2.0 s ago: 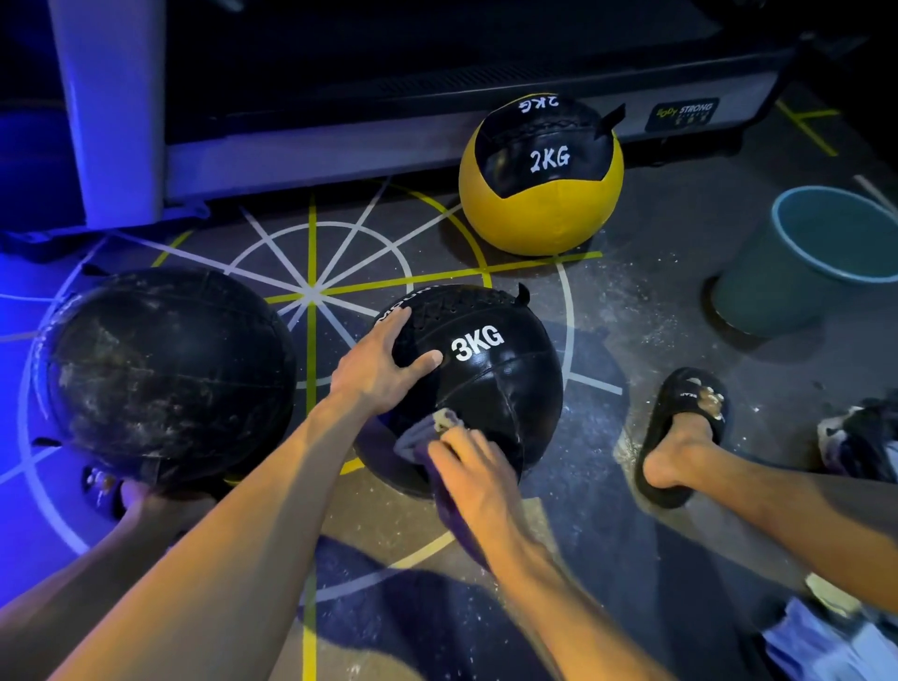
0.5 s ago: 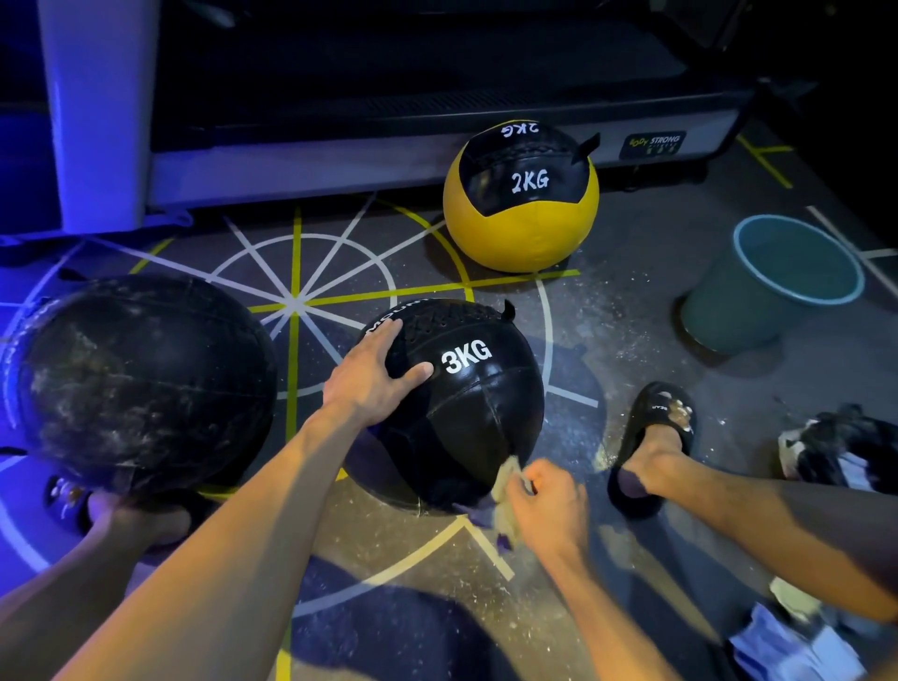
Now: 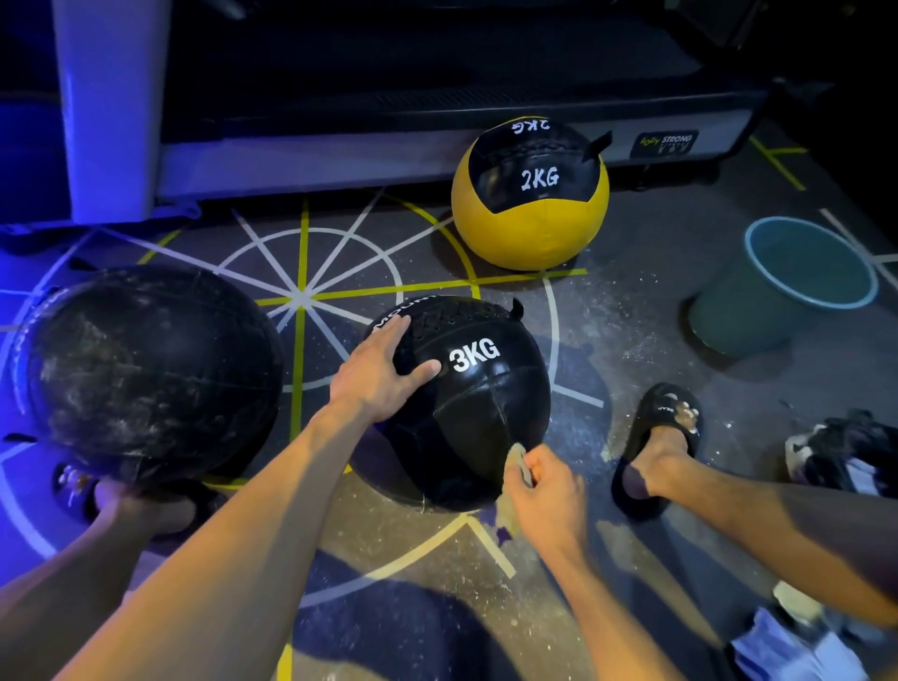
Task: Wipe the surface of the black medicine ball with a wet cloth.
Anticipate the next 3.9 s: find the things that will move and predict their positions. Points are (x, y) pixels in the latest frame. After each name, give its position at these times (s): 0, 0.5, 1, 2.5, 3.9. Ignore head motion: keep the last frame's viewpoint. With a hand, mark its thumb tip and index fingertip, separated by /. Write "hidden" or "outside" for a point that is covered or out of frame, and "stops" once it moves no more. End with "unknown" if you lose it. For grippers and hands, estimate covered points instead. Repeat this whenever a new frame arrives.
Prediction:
black 3KG medicine ball: (445, 403) (447, 397) (451, 399) (429, 448) (385, 499)
small grey cloth: (512, 484) (454, 452) (437, 474) (519, 434) (411, 446)
left hand: (437, 359)/(405, 311) (438, 356)/(404, 310) (439, 356)/(405, 311) (387, 478)/(349, 418) (416, 484)/(372, 395)
right hand: (518, 461)/(532, 487) (422, 480)/(422, 477) (416, 508)/(407, 499) (525, 407)/(525, 413) (393, 409)/(391, 407)

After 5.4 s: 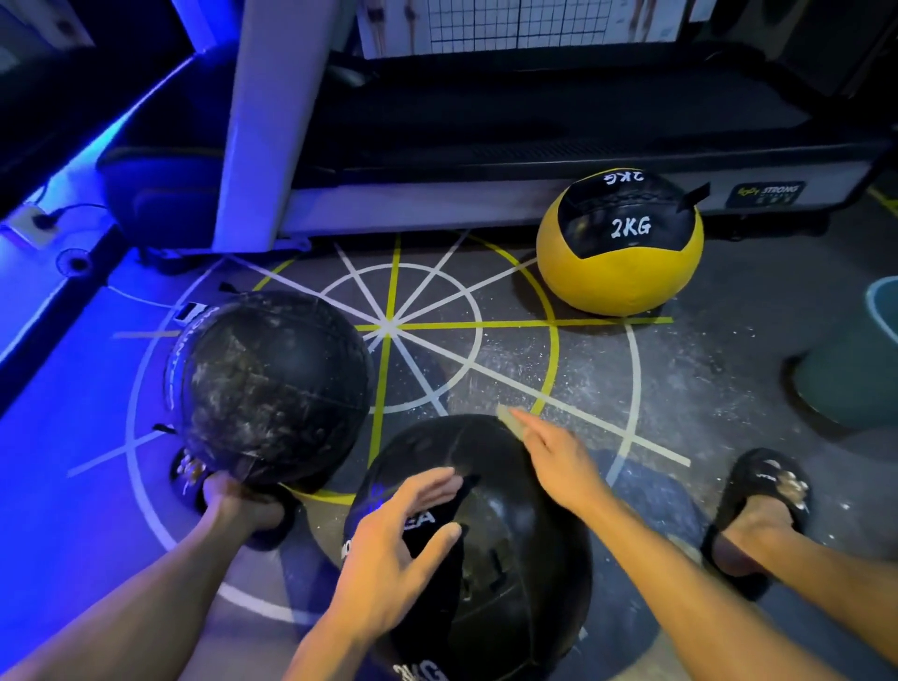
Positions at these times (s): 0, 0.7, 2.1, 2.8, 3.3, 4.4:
black 3KG medicine ball: (467, 550) (501, 584) (518, 475) (537, 509) (545, 526) (550, 525)
small grey cloth: (514, 421) hidden (564, 383) (548, 434) (610, 425) (643, 420)
left hand: (457, 528)/(451, 475) (389, 535)/(393, 555) (495, 463)/(445, 432) (509, 512)/(461, 464) (525, 541)/(471, 486) (533, 547)/(477, 487)
right hand: (526, 428)/(510, 403) (621, 528)/(600, 524) (578, 397)/(563, 371) (549, 471)/(521, 429) (629, 439)/(613, 407) (668, 413)/(650, 383)

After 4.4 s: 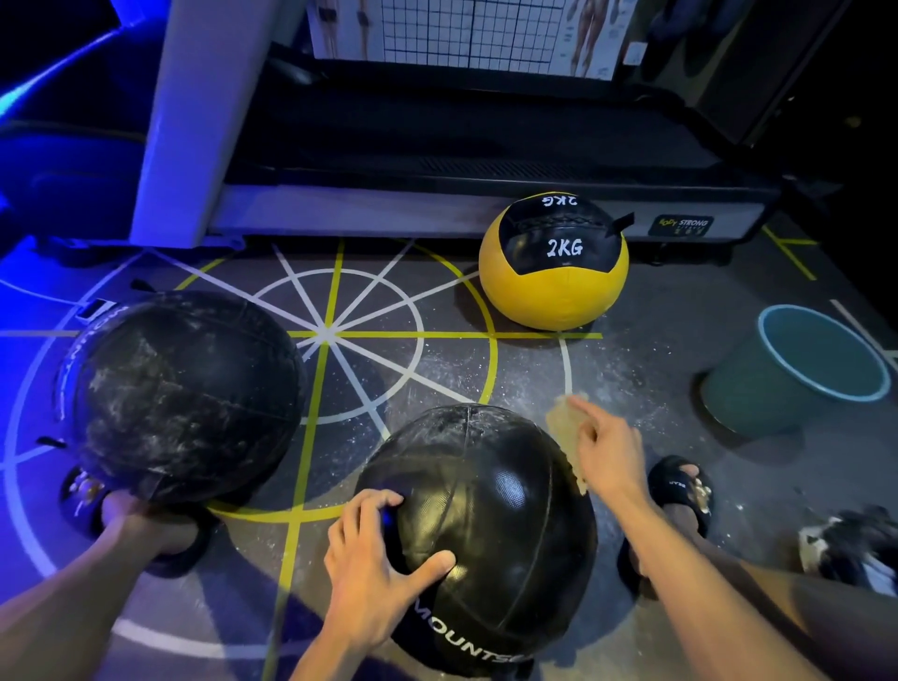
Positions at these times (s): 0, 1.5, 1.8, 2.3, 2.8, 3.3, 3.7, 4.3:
small grey cloth: (567, 433) (529, 417) (462, 445) (525, 424) (513, 429) (504, 411) (519, 421) (490, 426)
left hand: (456, 562)/(404, 502) (472, 570)/(422, 507) (469, 571)/(419, 506) (482, 566)/(435, 504) (485, 567)/(429, 480) (493, 582)/(434, 490) (494, 572)/(440, 487) (479, 533)/(454, 495)
right hand: (589, 426)/(574, 397) (540, 410)/(528, 399) (482, 466)/(456, 457) (542, 428)/(526, 399) (525, 418)/(510, 398) (510, 416)/(493, 404) (520, 403)/(504, 393) (500, 417)/(477, 404)

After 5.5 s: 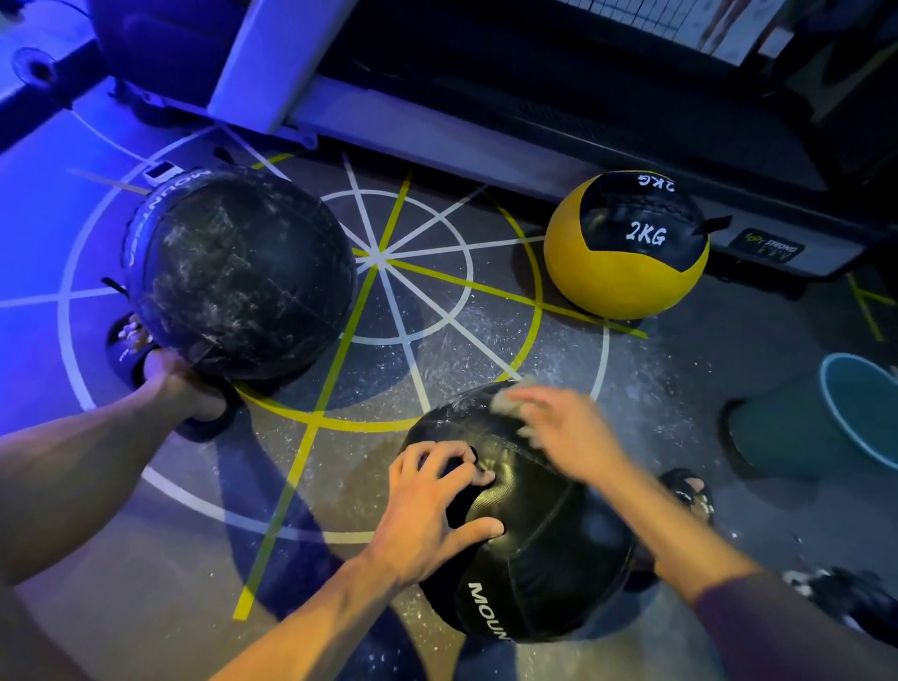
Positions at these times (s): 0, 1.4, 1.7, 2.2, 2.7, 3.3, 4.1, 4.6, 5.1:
black 3KG medicine ball: (516, 513) (533, 506) (529, 503) (465, 452) (467, 454) (466, 452) (466, 451) (475, 469) (479, 471)
small grey cloth: (514, 410) (651, 487) (649, 487) (573, 504) (552, 415) (456, 372) (518, 398) (554, 413) (543, 413)
left hand: (506, 520)/(488, 482) (449, 474)/(449, 509) (446, 478)/(443, 503) (420, 417)/(376, 371) (436, 434)/(382, 367) (440, 440)/(391, 366) (416, 402)/(391, 362) (457, 442)/(409, 385) (457, 447)/(409, 386)
right hand: (520, 408)/(496, 395) (661, 488)/(652, 479) (655, 489)/(651, 472) (585, 492)/(574, 484) (555, 420)/(558, 389) (465, 417)/(424, 408) (466, 453)/(464, 408) (545, 444)/(543, 413) (527, 449)/(518, 438)

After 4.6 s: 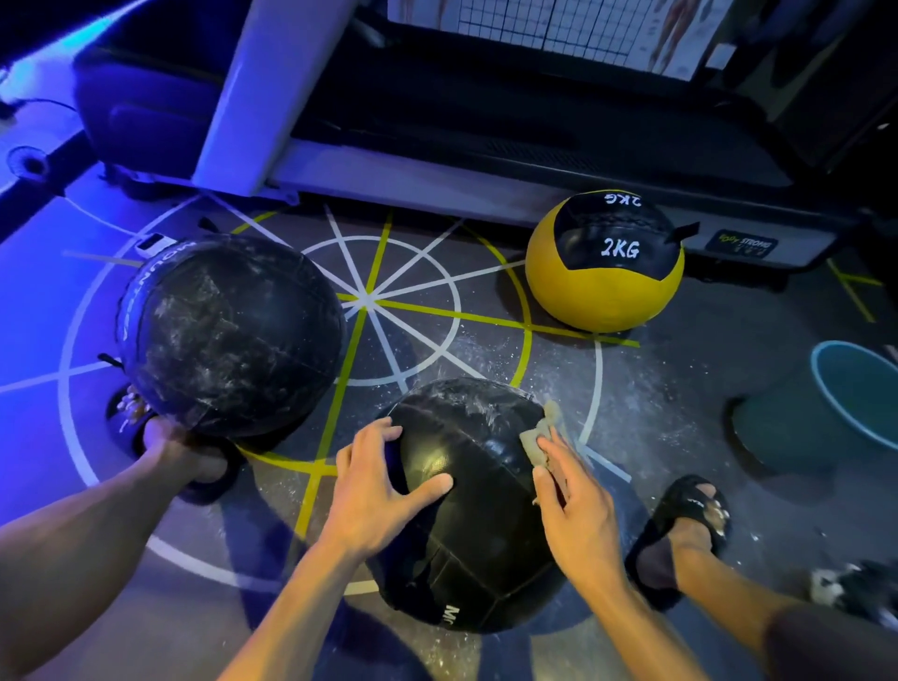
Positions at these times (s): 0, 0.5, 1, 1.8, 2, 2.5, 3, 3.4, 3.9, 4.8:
black 3KG medicine ball: (473, 504) (477, 505) (479, 505) (478, 504) (477, 505) (481, 503) (477, 497) (476, 502) (483, 519) (493, 526)
small grey cloth: (546, 438) (532, 440) (560, 432) (567, 441) (571, 451) (547, 415) (511, 445) (473, 418) (528, 408) (466, 409)
left hand: (451, 479)/(400, 426) (451, 485)/(401, 427) (450, 484)/(401, 425) (449, 481)/(402, 424) (449, 481)/(402, 424) (451, 482)/(403, 423) (450, 482)/(404, 429) (463, 496)/(416, 440) (490, 520)/(441, 460) (495, 532)/(452, 466)
right hand: (540, 470)/(535, 439) (522, 478)/(511, 468) (588, 419)/(573, 412) (595, 464)/(593, 439) (586, 483)/(590, 454) (546, 425)/(551, 396) (486, 478)/(482, 436) (477, 439)/(452, 414) (518, 414)/(511, 385) (470, 421)/(445, 406)

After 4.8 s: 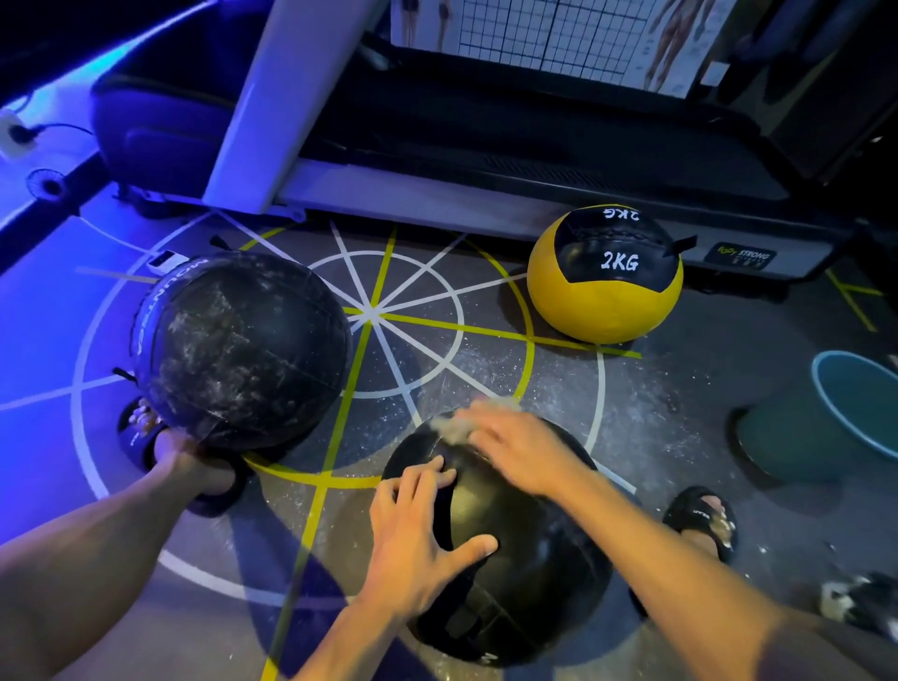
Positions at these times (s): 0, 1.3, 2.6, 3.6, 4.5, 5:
black 3KG medicine ball: (498, 535) (457, 516) (469, 524) (483, 530) (492, 544) (489, 558)
small grey cloth: (470, 420) (530, 454) (494, 465) (505, 431) (583, 449) (616, 521)
left hand: (500, 540)/(457, 476) (426, 506)/(370, 442) (453, 528)/(389, 452) (481, 547)/(414, 466) (455, 526)/(436, 476) (422, 533)/(408, 490)
right hand: (474, 432)/(450, 417) (511, 477)/(514, 434) (497, 497)/(477, 459) (487, 457)/(470, 423) (586, 461)/(572, 468) (604, 528)/(593, 529)

